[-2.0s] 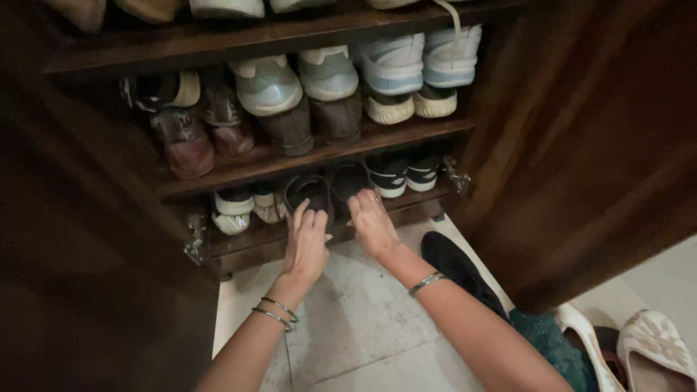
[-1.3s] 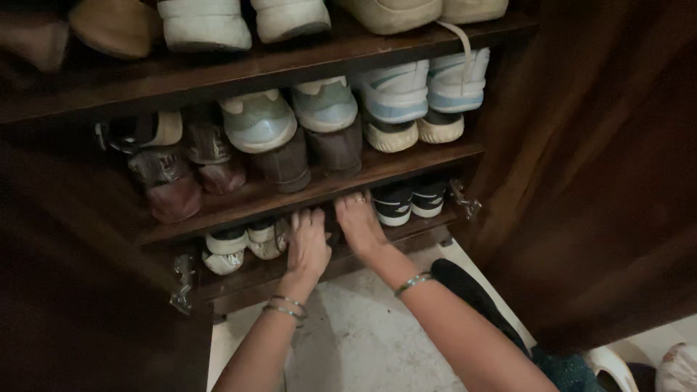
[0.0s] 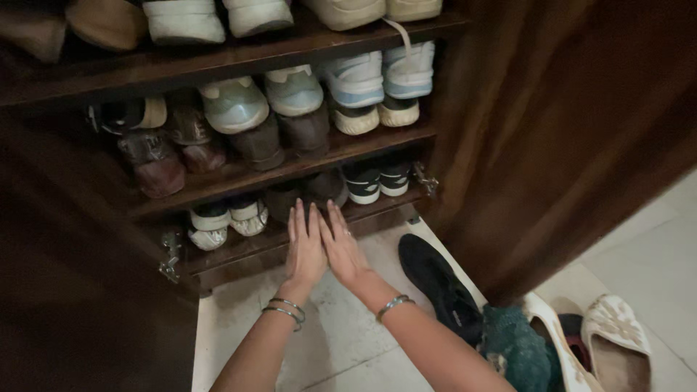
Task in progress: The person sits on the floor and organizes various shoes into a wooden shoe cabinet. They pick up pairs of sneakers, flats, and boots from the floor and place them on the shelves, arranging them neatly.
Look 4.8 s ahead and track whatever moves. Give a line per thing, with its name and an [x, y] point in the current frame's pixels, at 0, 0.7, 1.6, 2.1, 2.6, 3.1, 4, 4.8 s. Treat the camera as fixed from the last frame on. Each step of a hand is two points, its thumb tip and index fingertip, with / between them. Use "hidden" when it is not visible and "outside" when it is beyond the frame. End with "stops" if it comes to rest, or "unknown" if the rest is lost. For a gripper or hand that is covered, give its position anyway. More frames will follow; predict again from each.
black lace-up sneaker: [440, 286] [440, 286] [438, 279] [436, 280] [402, 226] [396, 187] [405, 169] [397, 152]
left hand: [318, 236]/[312, 205] [409, 320]/[415, 288] [444, 360]/[460, 320] [444, 364]/[456, 322] [428, 337]/[441, 303] [426, 286]/[434, 252] [405, 214]/[405, 179] [396, 169]/[393, 153]
right hand: [330, 242]/[321, 210] [420, 324]/[422, 287] [467, 344]/[463, 320] [454, 352]/[452, 337] [434, 327]/[433, 315] [428, 278]/[427, 269] [413, 207]/[440, 171] [401, 162]/[416, 148]

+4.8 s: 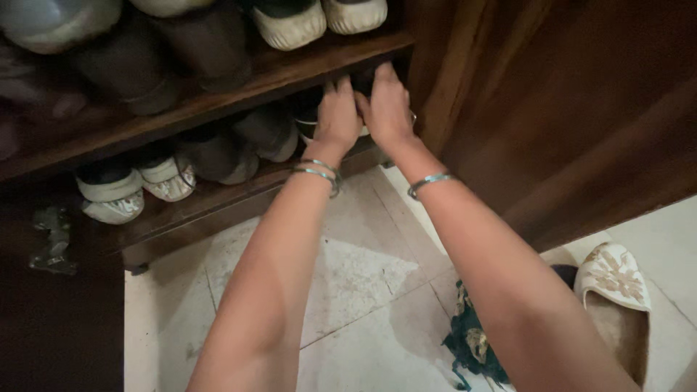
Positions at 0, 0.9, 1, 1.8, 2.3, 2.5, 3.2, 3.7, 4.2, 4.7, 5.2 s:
black lace-up sneaker: outside outside outside outside outside outside outside outside outside [473, 384] [328, 302]
left hand: [353, 106]/[347, 81] [374, 195]/[370, 152] [388, 238]/[387, 197] outside/[536, 371] outside outside outside outside outside outside outside/[350, 381]
right hand: [357, 94]/[377, 73] [388, 187]/[401, 152] [401, 233]/[412, 196] outside/[550, 374] outside outside outside outside outside outside outside

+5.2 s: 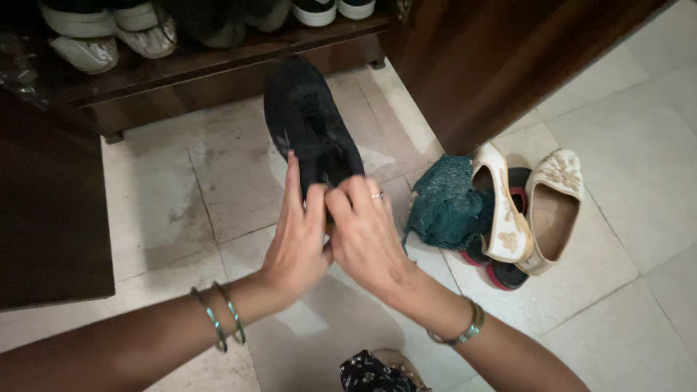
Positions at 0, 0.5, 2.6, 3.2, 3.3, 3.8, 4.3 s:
black lace-up sneaker: [309, 128] [300, 45] hidden hidden hidden hidden hidden
left hand: [333, 238]/[327, 181] [310, 129]/[308, 91] unknown
right hand: [338, 222]/[327, 198] [322, 121]/[308, 93] unknown

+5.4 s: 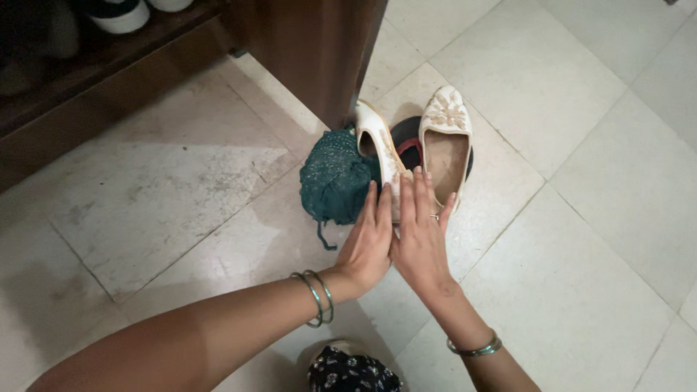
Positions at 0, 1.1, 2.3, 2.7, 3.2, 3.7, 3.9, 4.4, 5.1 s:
white embroidered flat: [381, 152] [409, 159] [272, 249] [138, 280] outside outside outside outside outside
white embroidered flat: [445, 152] [455, 157] [355, 218] [190, 207] [2, 168] outside outside outside outside
left hand: [385, 237]/[383, 185] [416, 228]/[426, 198] [311, 369]/[315, 301] outside/[163, 323] outside outside outside outside outside
right hand: [393, 219]/[407, 177] [444, 227]/[447, 219] [356, 323]/[351, 276] [207, 315]/[205, 303] [56, 263]/[44, 253] outside outside outside outside

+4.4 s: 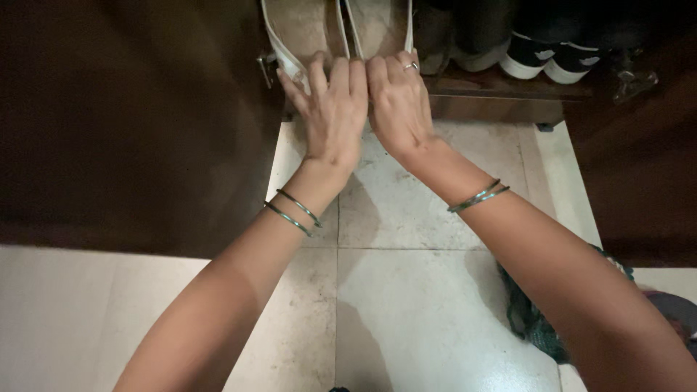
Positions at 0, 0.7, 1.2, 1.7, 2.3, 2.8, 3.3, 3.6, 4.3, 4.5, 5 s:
white embroidered flat: [305, 27] [313, 19] [334, 10] [327, 3] outside [307, 10] stops
white embroidered flat: [380, 22] [371, 19] [364, 12] [364, 7] outside [355, 8] stops
teal patterned cloth: [544, 316] [544, 316] [544, 316] [544, 316] [544, 316] [544, 316] [544, 316] [641, 331] [518, 295] [476, 270] [396, 22]
left hand: [351, 90]/[356, 72] [339, 53]/[289, 11] [336, 11]/outside outside/[325, 0] [345, 17]/outside [416, 185]/[421, 139] [501, 299]/[509, 252] [508, 308]/[518, 259] [461, 214]/[477, 215] [422, 201]/[448, 205] [337, 74]/[310, 15]
right hand: [378, 87]/[372, 73] [366, 40]/outside [378, 8]/[380, 8] [379, 5]/[376, 10] [370, 49]/outside [428, 193]/[447, 150] [549, 301]/[602, 267] [576, 316]/[623, 282] [480, 299]/[507, 254] [443, 289]/[473, 234] [371, 62]/outside

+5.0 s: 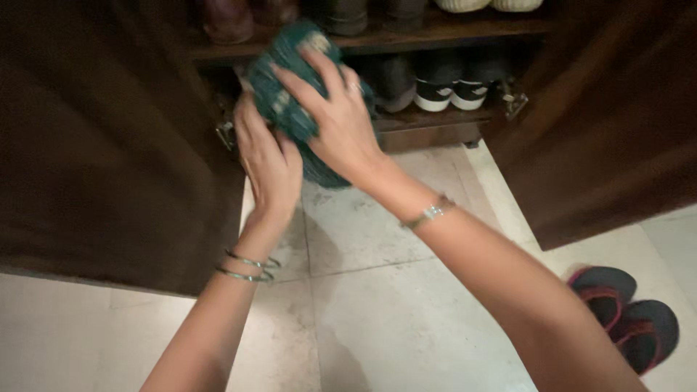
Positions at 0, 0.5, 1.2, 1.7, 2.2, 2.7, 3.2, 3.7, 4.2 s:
teal patterned cloth: [307, 98] [250, 59] [312, 85] [297, 89] [366, 83] [450, 78] outside [403, 0] hidden
left hand: [282, 132]/[255, 97] [251, 99]/[211, 45] [248, 89]/[223, 37] [259, 113]/[230, 36] [252, 108]/[218, 31] [242, 114]/[209, 31] [237, 99]/[209, 39] [259, 83]/[225, 6] outside
right hand: [303, 121]/[282, 73] [226, 77]/[211, 43] [284, 49]/[300, 8] [285, 88]/[257, 26] [377, 98]/[346, 37] [450, 71]/[470, 1] outside outside unknown

